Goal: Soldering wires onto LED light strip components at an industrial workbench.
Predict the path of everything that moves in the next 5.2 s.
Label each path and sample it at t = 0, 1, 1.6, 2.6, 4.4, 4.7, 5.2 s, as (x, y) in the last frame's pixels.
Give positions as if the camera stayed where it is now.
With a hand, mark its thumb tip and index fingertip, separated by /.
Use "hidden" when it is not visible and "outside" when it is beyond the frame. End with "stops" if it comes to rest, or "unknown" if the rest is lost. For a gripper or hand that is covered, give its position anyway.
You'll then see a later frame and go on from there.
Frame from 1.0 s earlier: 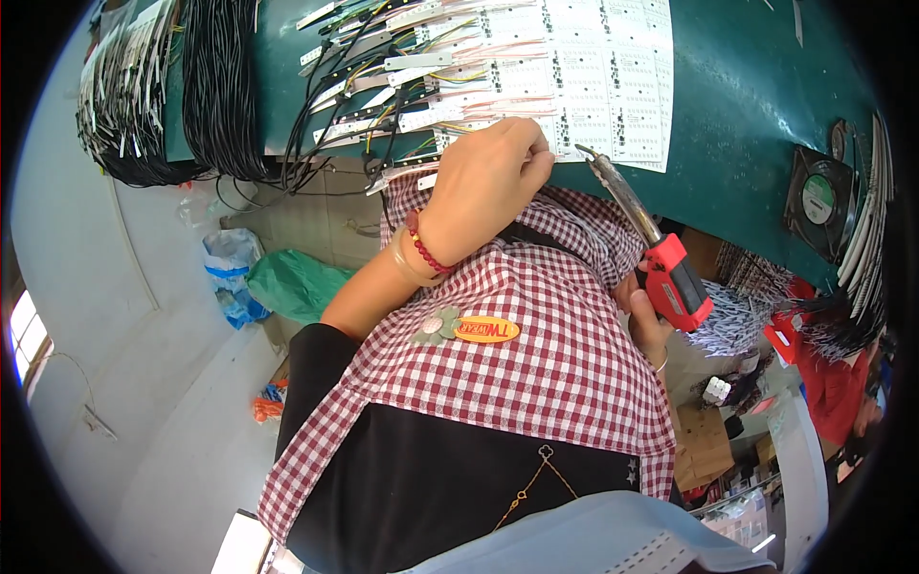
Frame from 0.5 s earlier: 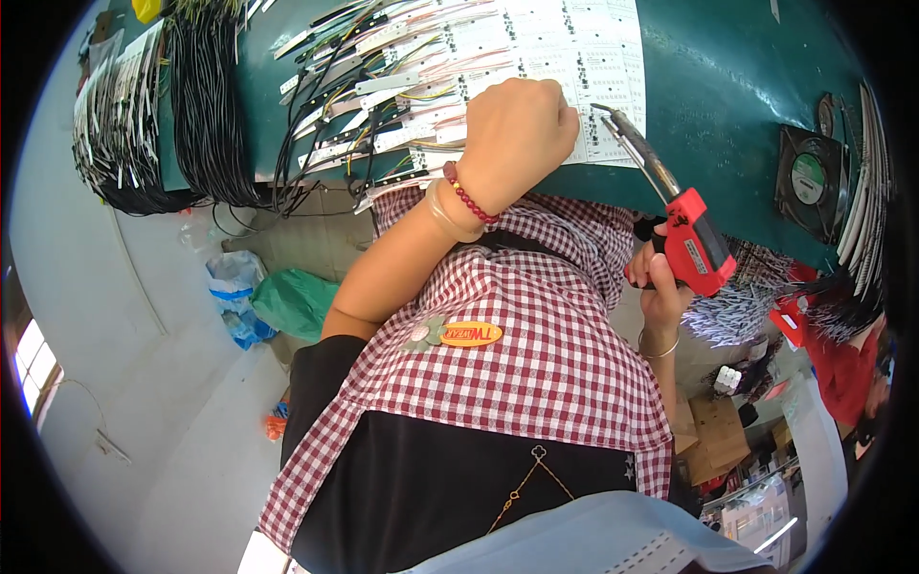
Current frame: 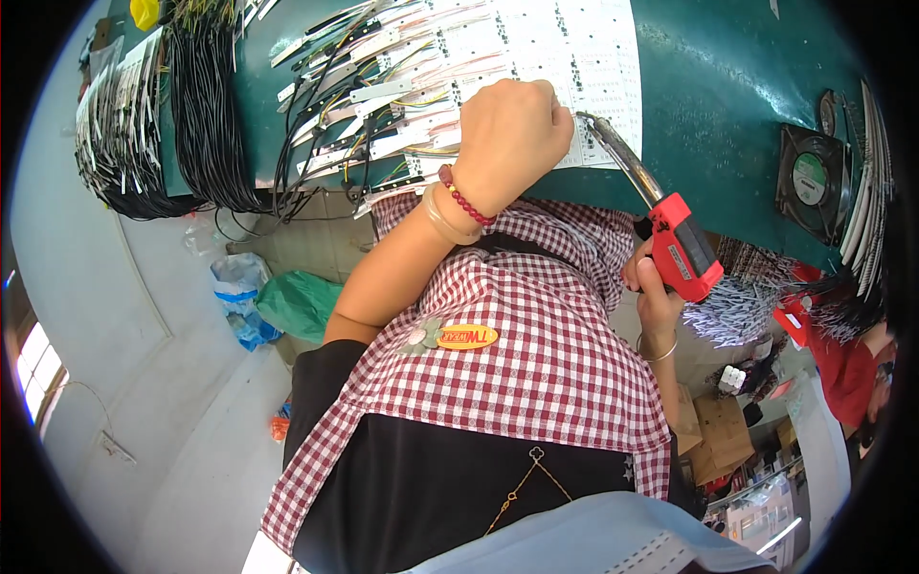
red soldering gun: (675, 234) (672, 236) (696, 242) (709, 183) (763, 204) (764, 221) (715, 232)
small bunch of white LED strips with pink wires: hidden hidden hidden hidden outside outside (492, 142)
left hand: (558, 109)/(541, 116) (560, 108)/(544, 112) (566, 104)/(548, 108) (430, 186)/(432, 100) outside unknown
right hand: (637, 261)/(641, 234) (636, 264)/(638, 250) (655, 263)/(663, 232) (659, 192)/(677, 155) (718, 206)/(732, 170) (724, 222)/(739, 186) (685, 262)/(679, 217)

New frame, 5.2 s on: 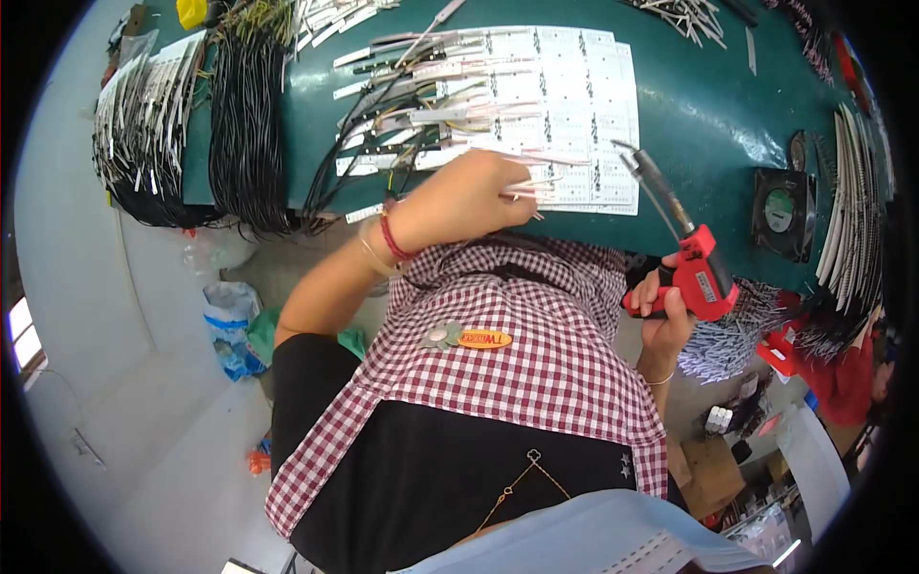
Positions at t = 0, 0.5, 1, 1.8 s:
red soldering gun: (698, 264) (642, 288) (653, 290) (669, 291)
small bunch of white LED strips with pink wires: (520, 191) (521, 189) (512, 192) (550, 184)
left hand: (525, 192)/(512, 187) (527, 199)/(509, 195) (512, 199)/(505, 187) (558, 195)/(545, 186)
right hand: (674, 290)/(667, 255) (617, 315)/(615, 289) (630, 315)/(625, 287) (643, 313)/(643, 283)

